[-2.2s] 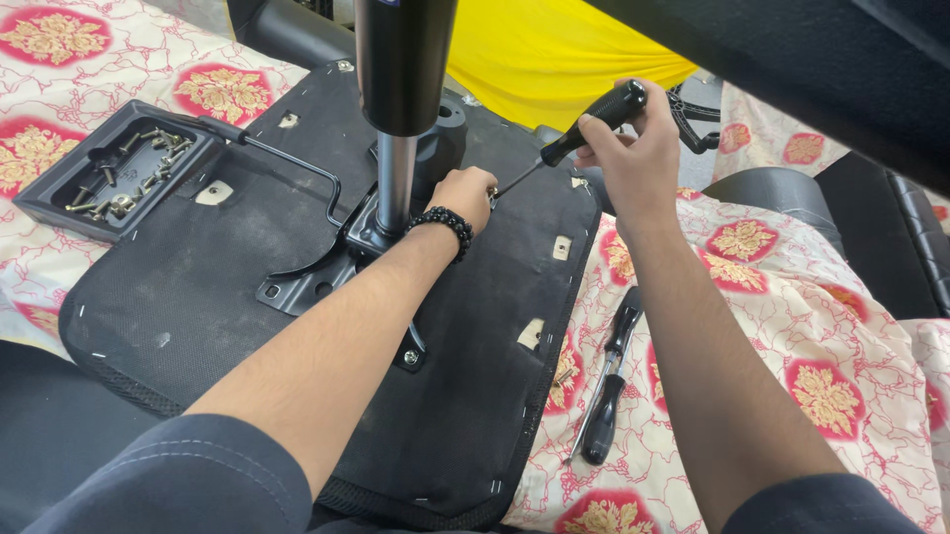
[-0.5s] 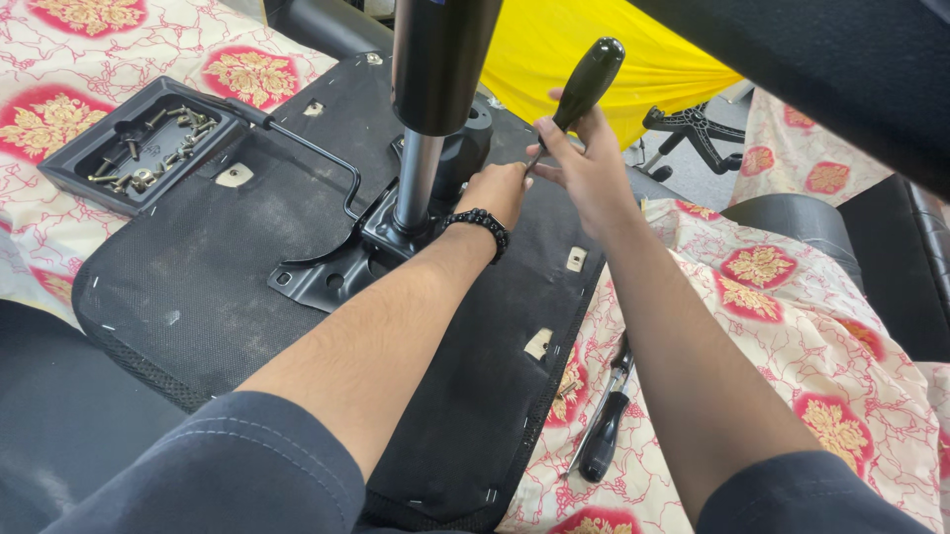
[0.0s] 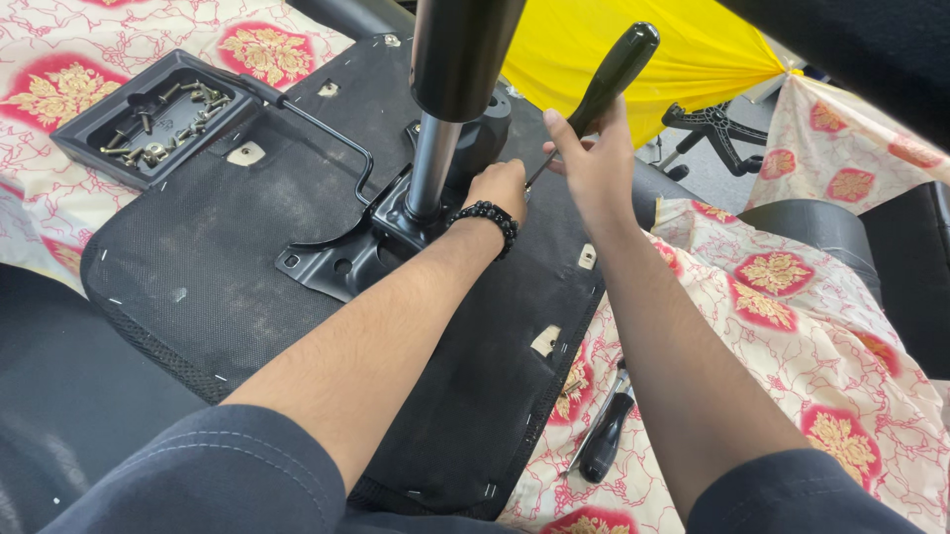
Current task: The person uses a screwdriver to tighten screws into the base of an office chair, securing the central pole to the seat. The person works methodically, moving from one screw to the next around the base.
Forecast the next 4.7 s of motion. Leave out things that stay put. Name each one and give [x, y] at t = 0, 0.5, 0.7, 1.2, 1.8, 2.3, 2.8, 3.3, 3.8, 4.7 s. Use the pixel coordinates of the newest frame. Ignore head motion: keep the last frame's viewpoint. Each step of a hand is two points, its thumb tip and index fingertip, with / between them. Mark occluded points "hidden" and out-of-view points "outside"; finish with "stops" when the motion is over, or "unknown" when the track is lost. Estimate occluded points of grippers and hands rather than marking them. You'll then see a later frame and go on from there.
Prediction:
large black-handled screwdriver: [594, 101] [600, 109] [598, 112] [593, 99] [594, 96] [600, 102] [583, 96] [576, 93] [585, 100] [590, 110]
left hand: [514, 192]/[515, 182] [526, 183]/[533, 173] [534, 180]/[533, 175] [537, 179]/[529, 180] [539, 176]/[528, 178] [538, 188]/[529, 187] [535, 173]/[525, 177] [535, 174]/[527, 178] [534, 181]/[529, 172] [535, 185]/[534, 180]
right hand: [550, 116]/[590, 84] [564, 134]/[562, 116] [573, 143]/[564, 123] [557, 132]/[572, 114] [565, 130]/[573, 120] [565, 123]/[592, 89] [560, 122]/[570, 100] [558, 129]/[551, 107] [562, 130]/[570, 103] [559, 130]/[567, 111]

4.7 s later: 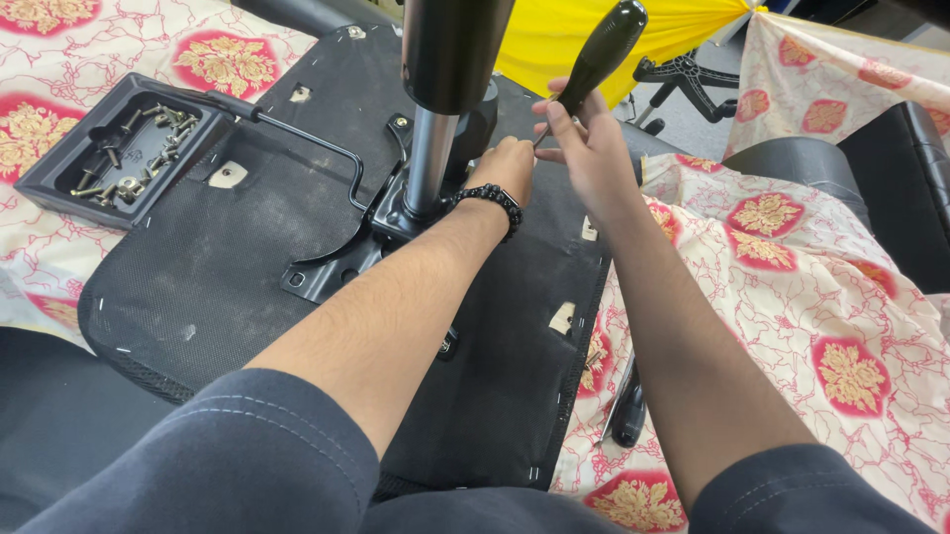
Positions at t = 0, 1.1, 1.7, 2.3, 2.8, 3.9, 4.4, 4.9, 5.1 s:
large black-handled screwdriver: [580, 83] [578, 73] [576, 70] [579, 83] [573, 78] [587, 51] [573, 55] [571, 43] [580, 67]
left hand: [527, 165]/[526, 160] [531, 158]/[523, 160] [526, 159]/[518, 162] [533, 164]/[520, 162] [535, 164]/[524, 151] [610, 56]/[582, 29] [581, 61]/[574, 46] [567, 69]/[565, 58] [557, 67]/[575, 72]
right hand: [551, 107]/[556, 86] [553, 103]/[566, 75] [558, 96]/[568, 70] [541, 111]/[567, 79] [533, 104]/[560, 92] [544, 105]/[575, 64] [558, 103]/[561, 96] [561, 109]/[555, 86] [550, 112]/[570, 85]

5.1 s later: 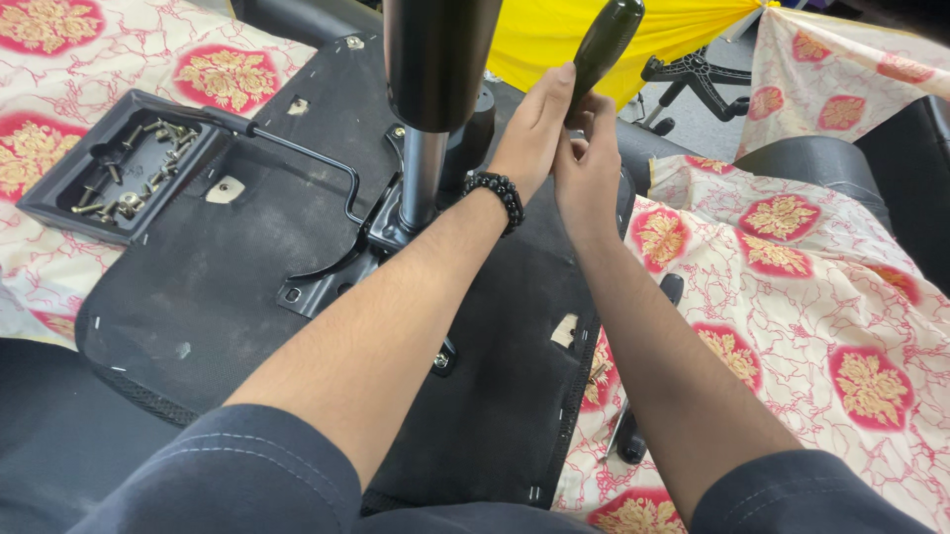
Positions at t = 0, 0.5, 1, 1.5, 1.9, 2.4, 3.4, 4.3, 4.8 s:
large black-handled screwdriver: [585, 71] [589, 87] [589, 93] [585, 82] [599, 88] [584, 76] [572, 72] [583, 87] [583, 86]
left hand: [561, 73]/[580, 76] [514, 215]/[516, 177] [519, 215]/[507, 167] [523, 186]/[515, 160] [539, 173]/[533, 152] [541, 153]/[533, 152] [541, 148]/[529, 154] [542, 152]/[531, 157] [528, 167]/[517, 154]
right hand: [555, 118]/[575, 90] [548, 110]/[582, 75] [551, 107]/[577, 82] [551, 119]/[554, 94] [554, 111]/[573, 94] [563, 110]/[570, 92] [563, 106]/[577, 70] [542, 111]/[573, 93] [545, 101]/[577, 69]

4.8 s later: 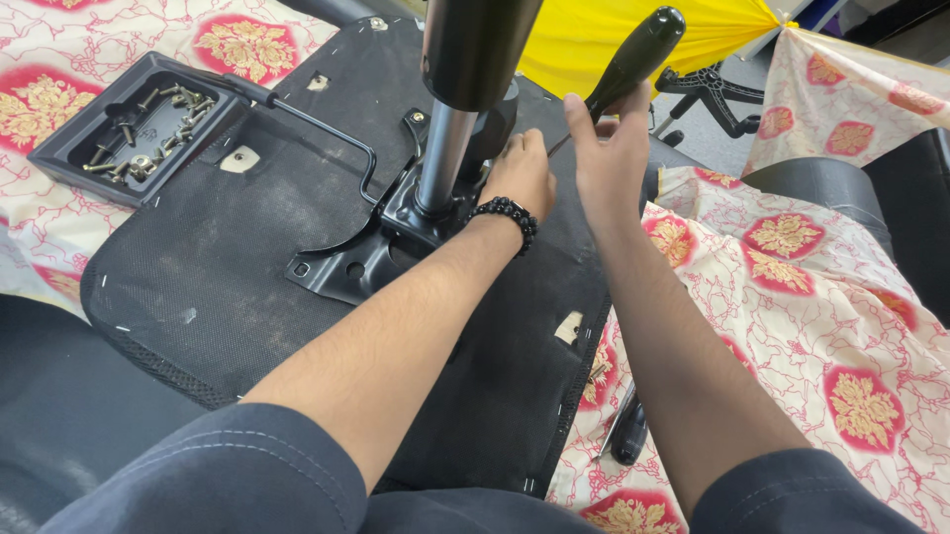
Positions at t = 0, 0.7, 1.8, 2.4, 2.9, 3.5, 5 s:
left hand: [546, 166]/[536, 152] [531, 174]/[530, 158] [525, 177]/[532, 160] [534, 166]/[537, 154] [561, 148]/[554, 138] [570, 139]/[565, 132] [550, 153]/[542, 152]
right hand: [571, 98]/[606, 69] [556, 98]/[597, 67] [577, 112]/[586, 81] [572, 101]/[583, 75] [564, 100]/[593, 75] [569, 107]/[595, 78] [559, 108]/[589, 88]

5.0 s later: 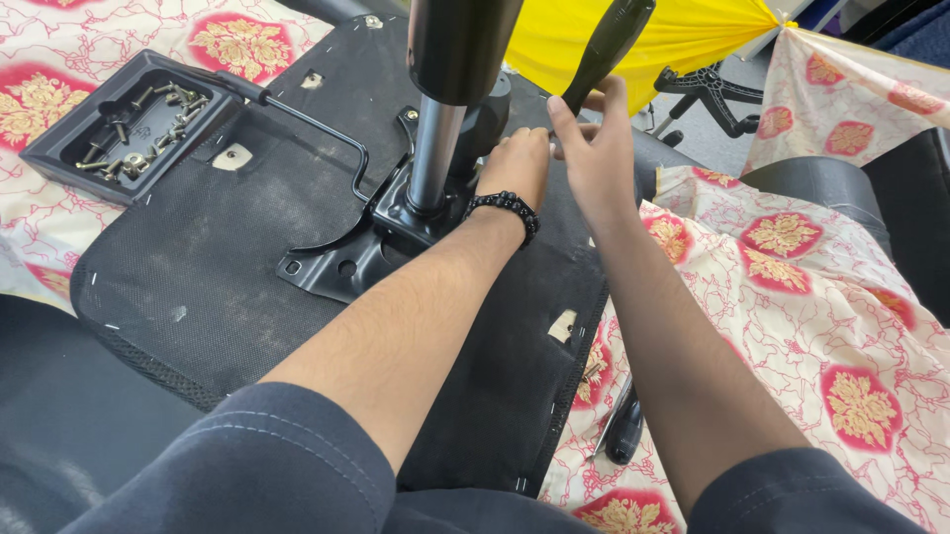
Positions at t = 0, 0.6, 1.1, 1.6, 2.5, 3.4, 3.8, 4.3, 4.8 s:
large black-handled screwdriver: [589, 71] [585, 61] [603, 73] [608, 80] [616, 96] [604, 87] [594, 83] [589, 89] [598, 89]
left hand: [547, 149]/[539, 148] [549, 151]/[537, 150] [533, 170]/[536, 158] [542, 188]/[529, 144] [530, 229]/[535, 198] [554, 147]/[538, 144] [538, 151]/[538, 142] [546, 142]/[548, 142] [553, 141]/[549, 141]
right hand: [555, 103]/[585, 82] [557, 99]/[579, 83] [567, 97]/[595, 77] [567, 93]/[597, 77] [591, 82]/[599, 79] [566, 87]/[581, 78] [563, 110]/[571, 93] [561, 119]/[567, 85] [557, 118]/[580, 76]

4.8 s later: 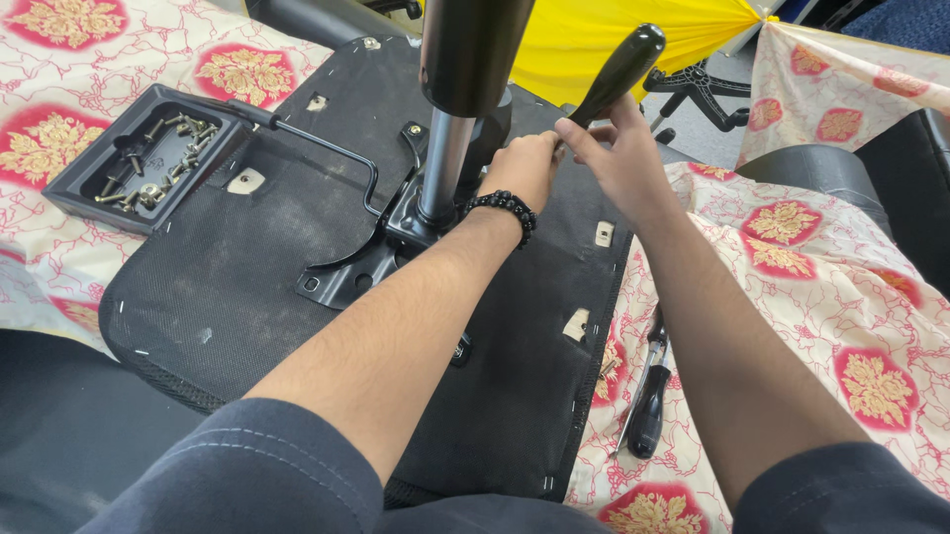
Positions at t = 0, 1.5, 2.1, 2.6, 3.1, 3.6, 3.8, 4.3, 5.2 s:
left hand: [559, 148]/[554, 148] [552, 153]/[548, 154] [554, 154]/[549, 151] [552, 154]/[544, 147] [525, 193]/[525, 181] [525, 183]/[525, 176] [527, 181]/[533, 168] [548, 162]/[539, 163] [555, 162]/[546, 157]
right hand: [562, 126]/[582, 85] [569, 130]/[574, 111] [575, 121]/[581, 97] [571, 121]/[580, 90] [563, 111]/[599, 75] [587, 100]/[581, 79] [562, 100]/[570, 82] [576, 100]/[585, 76] [559, 126]/[587, 102]

